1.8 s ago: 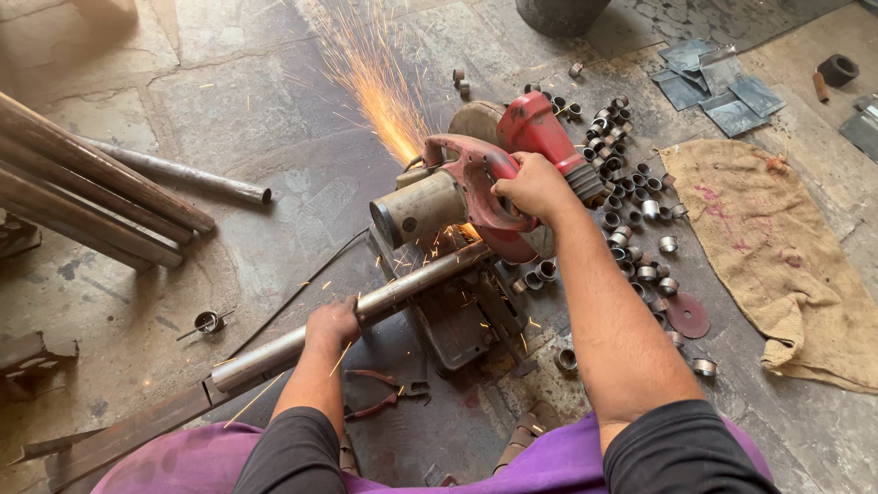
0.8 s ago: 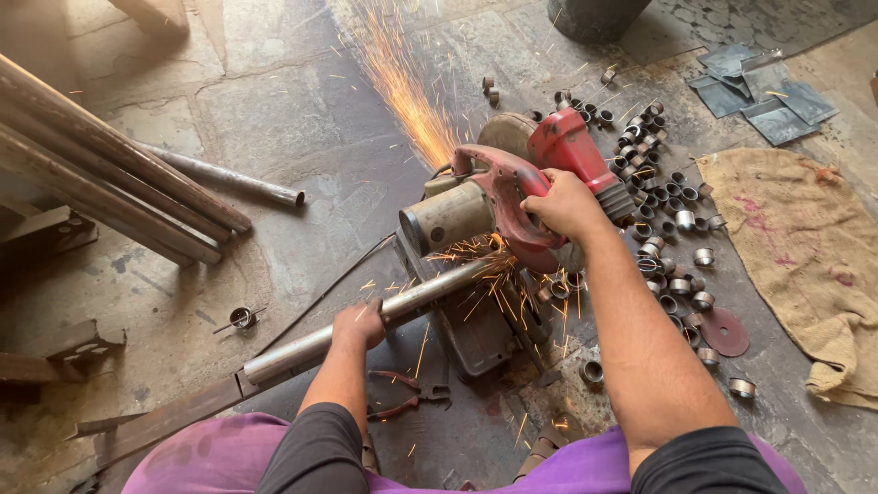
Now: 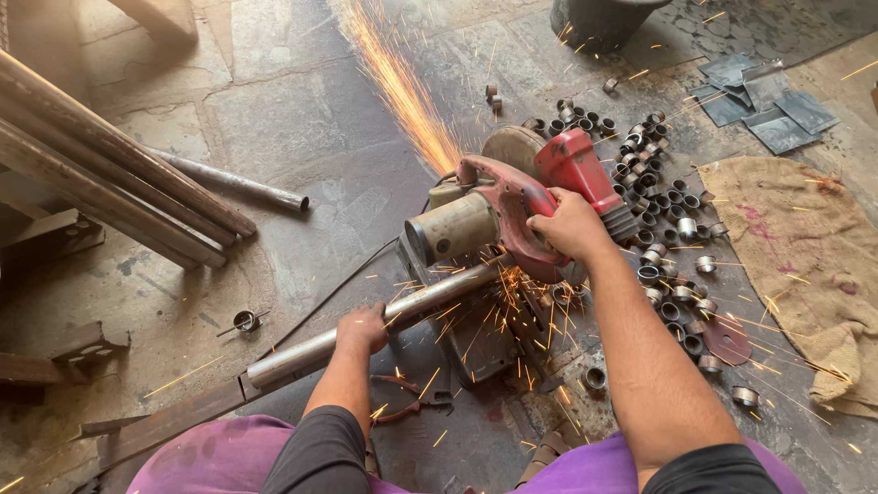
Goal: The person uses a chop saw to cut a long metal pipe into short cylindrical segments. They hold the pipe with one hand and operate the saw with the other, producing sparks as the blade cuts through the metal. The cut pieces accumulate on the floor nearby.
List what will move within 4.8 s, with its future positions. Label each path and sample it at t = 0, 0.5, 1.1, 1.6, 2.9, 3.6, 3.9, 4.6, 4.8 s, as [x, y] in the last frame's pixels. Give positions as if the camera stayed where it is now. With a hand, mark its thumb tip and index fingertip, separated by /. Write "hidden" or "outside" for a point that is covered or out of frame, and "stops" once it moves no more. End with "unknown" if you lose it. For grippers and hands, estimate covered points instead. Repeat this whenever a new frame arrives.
long shiny steel pipe: [379, 320] [381, 319] [383, 319] [383, 318] [386, 318] [386, 316] [386, 315] [390, 311] [393, 310]
red chop saw: [512, 214] [515, 217] [518, 222] [519, 225] [522, 231] [525, 234] [515, 200] [502, 168] [500, 168]
right hand: [532, 223]/[535, 203] [534, 232]/[538, 208] [536, 242]/[544, 215] [538, 248]/[546, 222] [543, 258]/[550, 232] [545, 264]/[556, 234] [529, 201]/[533, 189] [504, 136]/[513, 131] [505, 137]/[512, 133]

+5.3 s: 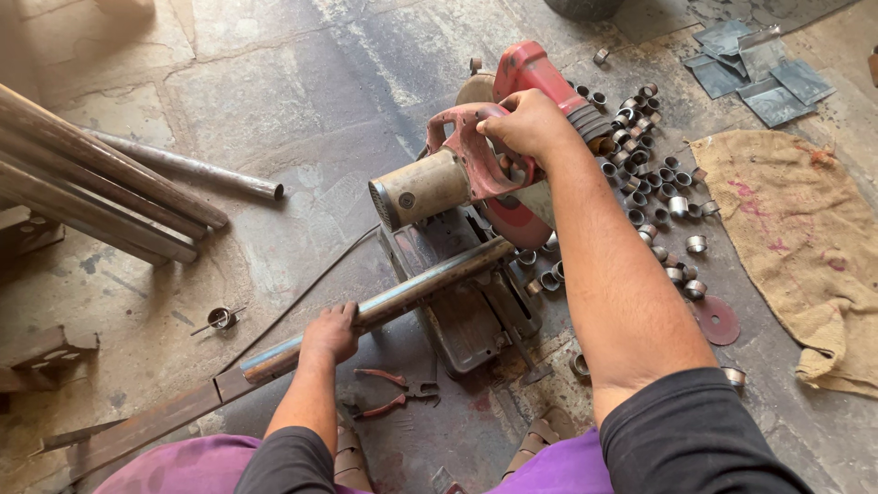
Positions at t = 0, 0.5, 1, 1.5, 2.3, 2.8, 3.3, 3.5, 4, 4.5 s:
red chop saw: [479, 159] [477, 171] [482, 186] [484, 190] [485, 190] [489, 194] [489, 198] [490, 199] [490, 203] [493, 206]
right hand: [481, 129]/[488, 124] [484, 160]/[484, 143] [499, 185]/[499, 179] [501, 192]/[505, 181] [503, 195]/[506, 183] [505, 196]/[507, 185] [508, 199]/[511, 189] [509, 203]/[513, 191] [511, 209]/[517, 200] [512, 215]/[516, 201]

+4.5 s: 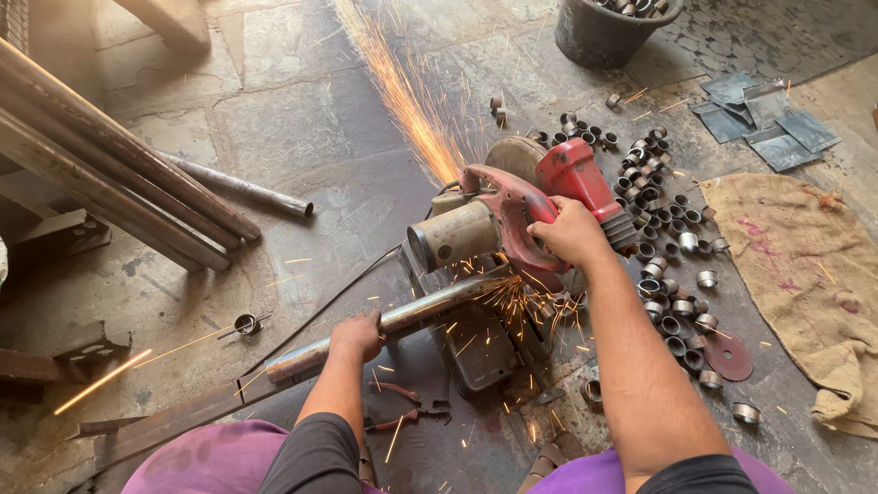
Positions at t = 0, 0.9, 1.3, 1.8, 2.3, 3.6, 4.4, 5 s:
red chop saw: [513, 221] [515, 225] [516, 228] [517, 233] [518, 236] [519, 236] [513, 209] [502, 182]
right hand: [531, 230]/[535, 217] [535, 242]/[539, 220] [535, 247]/[540, 222] [537, 254]/[543, 229] [538, 259]/[545, 235] [540, 265]/[549, 241] [518, 204]/[529, 183] [506, 155]/[514, 126]

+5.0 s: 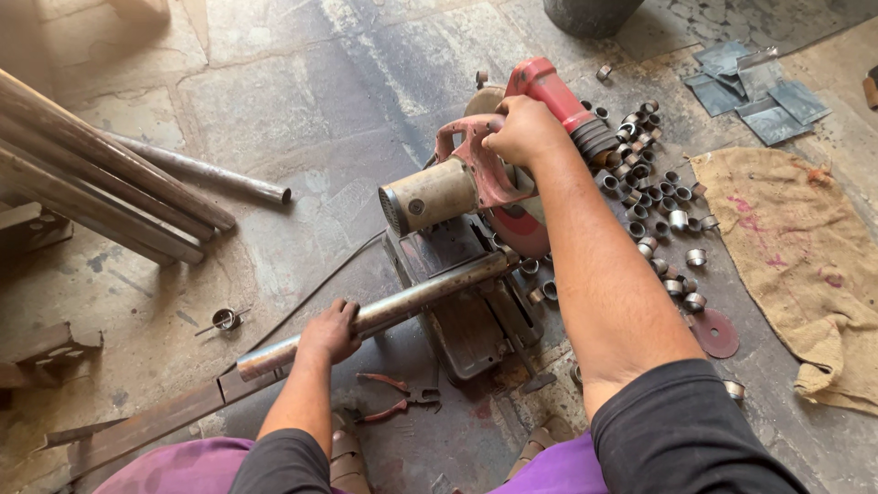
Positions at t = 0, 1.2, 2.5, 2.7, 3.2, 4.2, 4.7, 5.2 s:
red chop saw: [487, 172] [484, 172] [482, 173] [484, 183] [487, 195] stops
left hand: [355, 339]/[354, 310] [365, 336]/[365, 313] [369, 332]/[362, 314] stops
right hand: [491, 144]/[500, 111] [488, 147]/[499, 114] [484, 155]/[495, 120] [495, 172]/[493, 146] [501, 196]/[505, 195] stops

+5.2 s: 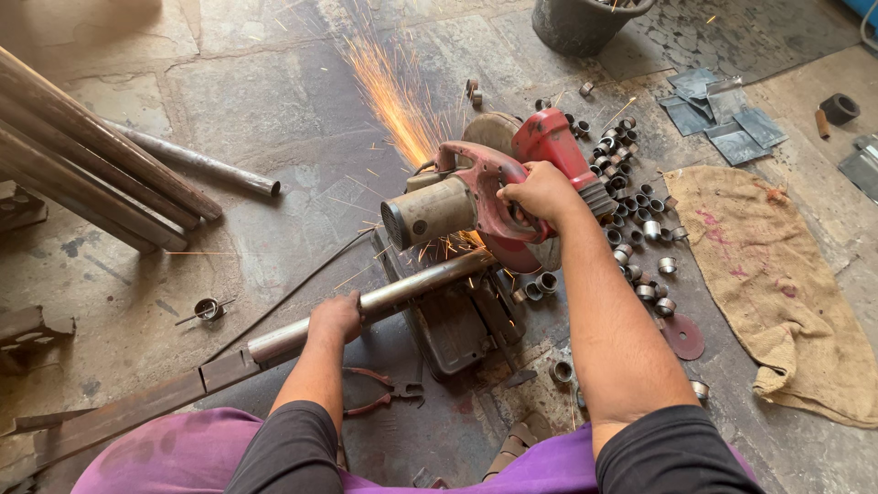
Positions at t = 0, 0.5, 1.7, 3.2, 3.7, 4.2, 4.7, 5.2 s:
red chop saw: [487, 195] [488, 198] [490, 206] [494, 217] [493, 219] [492, 220] [493, 222] [493, 212]
right hand: [502, 196]/[506, 192] [502, 199]/[507, 195] [506, 216]/[514, 209] [511, 237]/[520, 223] [511, 242]/[520, 227] [510, 244]/[519, 229] [512, 247]/[521, 230] [511, 229]/[514, 218]

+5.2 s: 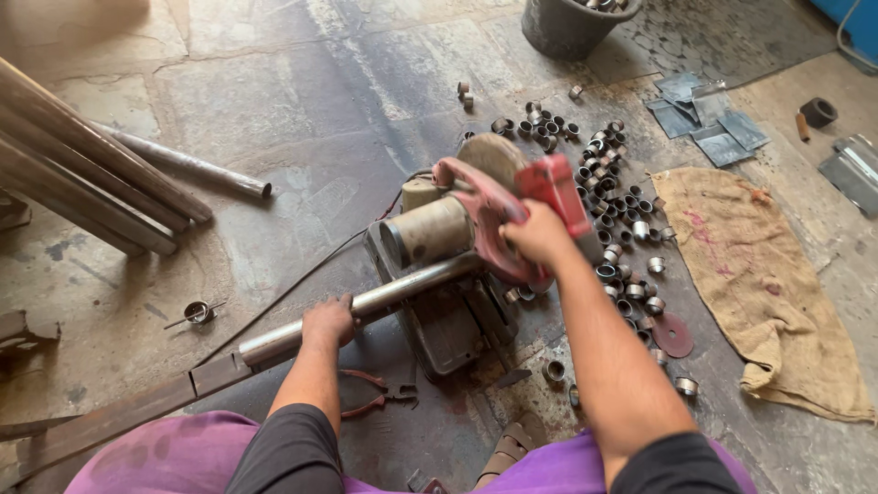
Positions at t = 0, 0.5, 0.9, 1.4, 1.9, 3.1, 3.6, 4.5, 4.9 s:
red chop saw: [486, 214] [474, 177] [474, 178] [472, 177] [473, 183] [475, 192] [476, 195] stops
left hand: [359, 321]/[347, 303] [332, 323]/[336, 299] [334, 329]/[334, 296] [341, 324]/[342, 301] [347, 321]/[348, 303] [354, 319]/[348, 301] [354, 320]/[346, 303] [348, 314]/[344, 300] [350, 313]/[344, 301]
right hand: [504, 231]/[507, 219] [483, 165]/[493, 157] [483, 166]/[493, 161] [480, 165]/[490, 163] [485, 176]/[492, 177] [487, 188]/[494, 188] [489, 190]/[495, 190] [492, 198]/[498, 197] [492, 205]/[500, 200]

